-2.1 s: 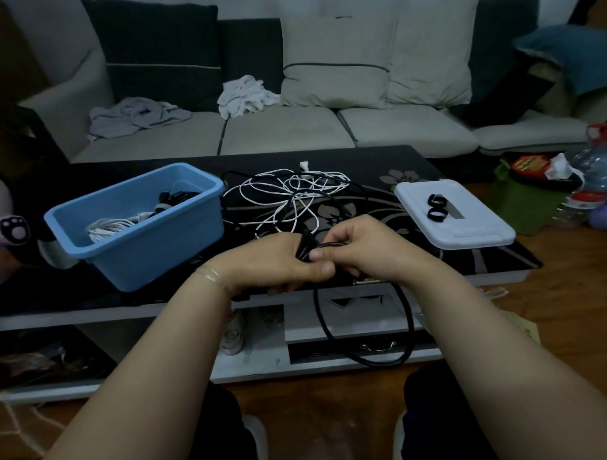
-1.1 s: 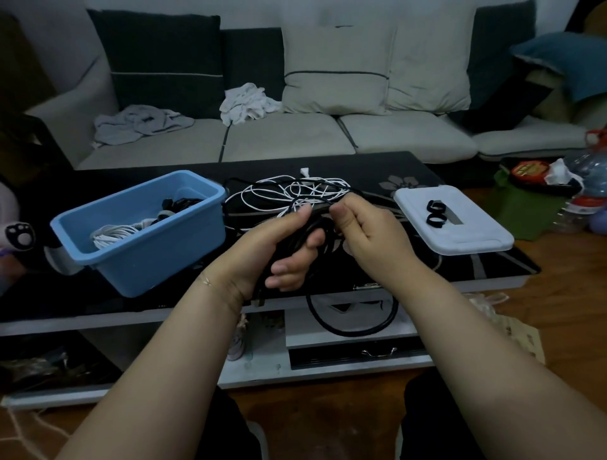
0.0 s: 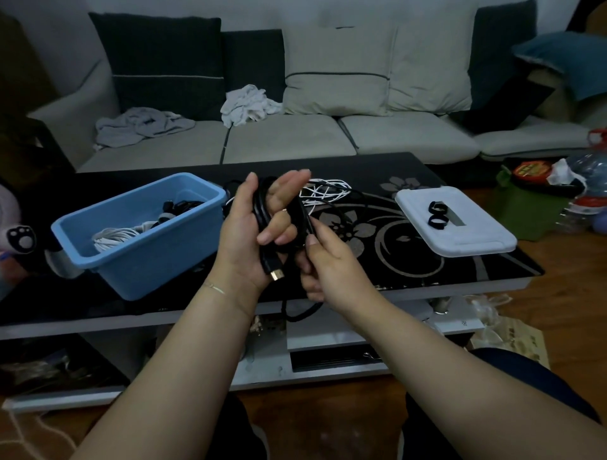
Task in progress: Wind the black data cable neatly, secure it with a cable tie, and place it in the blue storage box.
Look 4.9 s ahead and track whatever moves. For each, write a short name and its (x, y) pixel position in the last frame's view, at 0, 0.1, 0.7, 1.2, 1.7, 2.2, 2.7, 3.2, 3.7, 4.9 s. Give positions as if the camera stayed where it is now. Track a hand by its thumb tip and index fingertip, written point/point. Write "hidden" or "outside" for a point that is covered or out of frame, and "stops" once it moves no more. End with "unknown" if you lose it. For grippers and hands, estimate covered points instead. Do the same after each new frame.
black data cable: (283, 226) (277, 223) (278, 235) (277, 228) (308, 265) (308, 247) (305, 232) (310, 239) (316, 237) (262, 231)
left hand: (260, 176)/(300, 179) (250, 176)/(288, 176) (247, 173)/(284, 176) (278, 179)/(291, 190) (323, 220)/(313, 288) (338, 270)/(319, 274) (325, 225)/(311, 261) (345, 251)/(322, 266) (350, 248)/(356, 255) (256, 184)/(272, 173)
right hand: (304, 233)/(290, 212) (299, 238)/(283, 222) (289, 265)/(289, 273) (289, 274)/(298, 287) (290, 280)/(316, 263) (316, 249)/(330, 245) (325, 226)/(340, 226) (320, 232)/(333, 217) (330, 213)/(330, 214) (301, 257)/(295, 235)

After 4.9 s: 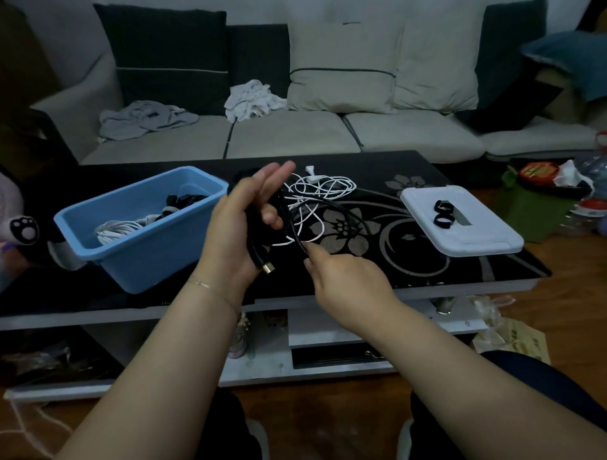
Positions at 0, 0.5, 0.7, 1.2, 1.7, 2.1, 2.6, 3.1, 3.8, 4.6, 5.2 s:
black data cable: (267, 226) (308, 219) (318, 230) (321, 239) (333, 235) (342, 239) (315, 229) (268, 227) (283, 211) (327, 237) (340, 256)
left hand: (263, 178)/(279, 167) (333, 216)/(332, 211) (335, 221)/(343, 236) (348, 261)/(337, 253) (354, 237)/(328, 264) (376, 221)/(375, 248) (294, 173)/(326, 193) (242, 155)/(277, 160) (314, 203)/(306, 210) (353, 232)/(341, 279) (369, 261)/(340, 287)
right hand: (307, 253)/(301, 231) (303, 270)/(302, 258) (299, 288)/(327, 266) (334, 243)/(350, 236) (343, 198)/(344, 208) (371, 186)/(352, 213) (332, 200)/(320, 225) (293, 263)/(289, 240) (290, 280)/(288, 265) (320, 253)/(344, 231) (331, 227)/(344, 230)

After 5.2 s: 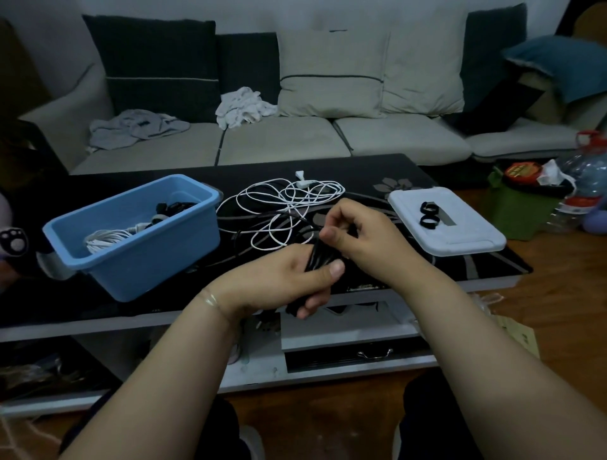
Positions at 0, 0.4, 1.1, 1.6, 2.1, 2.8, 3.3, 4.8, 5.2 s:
black data cable: (322, 258) (319, 249) (288, 228) (244, 225) (250, 238) (283, 246) (316, 261) (256, 228) (254, 217)
left hand: (349, 262)/(324, 289) (342, 249)/(327, 281) (290, 205)/(305, 206) (215, 167)/(244, 162) (215, 170)/(252, 176) (304, 214)/(306, 247) (355, 277)/(343, 281) (237, 182)/(242, 196) (267, 183)/(278, 212)
right hand: (312, 231)/(327, 233) (313, 202)/(347, 237) (322, 202)/(323, 240) (273, 259)/(268, 243) (262, 277)/(267, 258) (284, 282)/(293, 271) (313, 249)/(308, 238) (275, 267)/(277, 267) (278, 272)/(270, 268)

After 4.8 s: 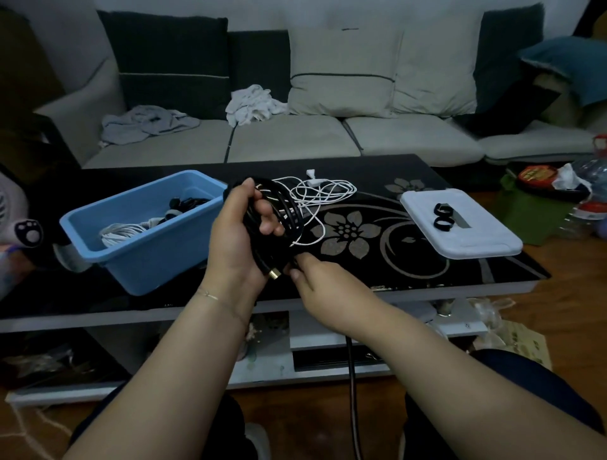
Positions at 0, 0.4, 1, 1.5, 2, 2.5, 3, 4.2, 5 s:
black data cable: (273, 226) (271, 214) (291, 219) (306, 244) (328, 254) (355, 269) (274, 210) (303, 292) (320, 300)
left hand: (256, 179)/(261, 193) (286, 180)/(296, 210) (340, 232)/(301, 221) (353, 243)/(316, 275) (363, 286)/(331, 276) (350, 227)/(359, 296) (247, 181)/(266, 198) (321, 239)/(331, 261) (341, 237)/(355, 282)
right hand: (290, 266)/(292, 266) (293, 270)/(284, 267) (304, 280)/(305, 280) (321, 264)/(335, 255) (340, 226)/(335, 233) (354, 193)/(365, 230) (328, 234)/(333, 237) (313, 250)/(334, 269) (315, 238)/(320, 232)

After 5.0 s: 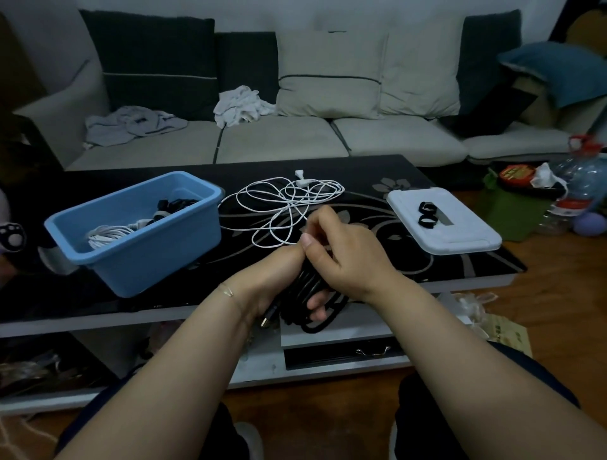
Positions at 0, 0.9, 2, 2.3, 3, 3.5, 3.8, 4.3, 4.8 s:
black data cable: (308, 296) (348, 260) (358, 229) (348, 228) (347, 228) (342, 228) (345, 223) (327, 210) (321, 213)
black cable tie: (428, 222) (428, 222) (426, 220) (409, 175) (333, 209) (329, 213) (326, 204) (317, 193) (324, 194)
left hand: (328, 234)/(341, 277) (363, 266)/(353, 238) (358, 208)/(353, 207) (350, 206)/(342, 203) (346, 226)/(344, 216) (347, 224)/(337, 205) (338, 200)/(350, 212) (299, 187)/(327, 204) (305, 191)/(330, 199)
right hand: (302, 235)/(307, 230) (373, 180)/(353, 212) (423, 221)/(426, 224) (403, 173)/(399, 174) (338, 208)/(327, 202) (329, 204)/(338, 197) (329, 196)/(342, 189) (333, 195)/(340, 177) (332, 204)/(337, 188)

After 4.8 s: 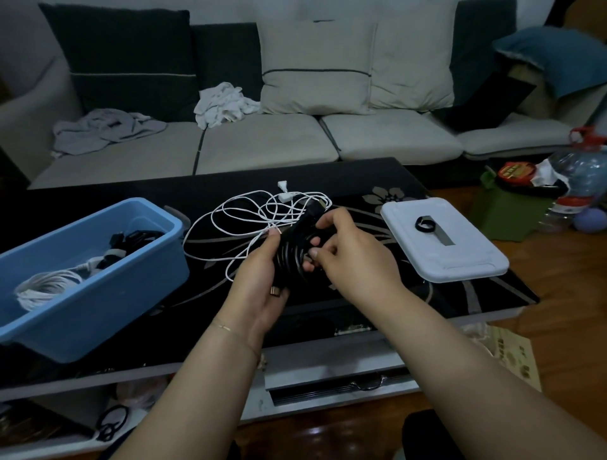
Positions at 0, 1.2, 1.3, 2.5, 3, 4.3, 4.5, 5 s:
black data cable: (299, 254) (333, 325) (335, 328) (325, 309) (314, 312) (297, 306) (290, 304) (296, 298)
black cable tie: (302, 230) (327, 277) (330, 280) (315, 273) (308, 281) (296, 277) (293, 276) (293, 269)
left hand: (279, 227)/(309, 234) (347, 297)/(335, 282) (350, 300)/(338, 286) (334, 287)/(329, 275) (319, 293)/(316, 300) (307, 283)/(301, 288) (294, 271)/(291, 279) (291, 256)/(295, 270)
right hand: (311, 244)/(316, 223) (303, 276)/(341, 290) (316, 287)/(339, 299) (308, 262)/(314, 265) (301, 269)/(308, 271) (293, 265)/(295, 258) (293, 289)/(293, 267) (295, 276)/(298, 266)

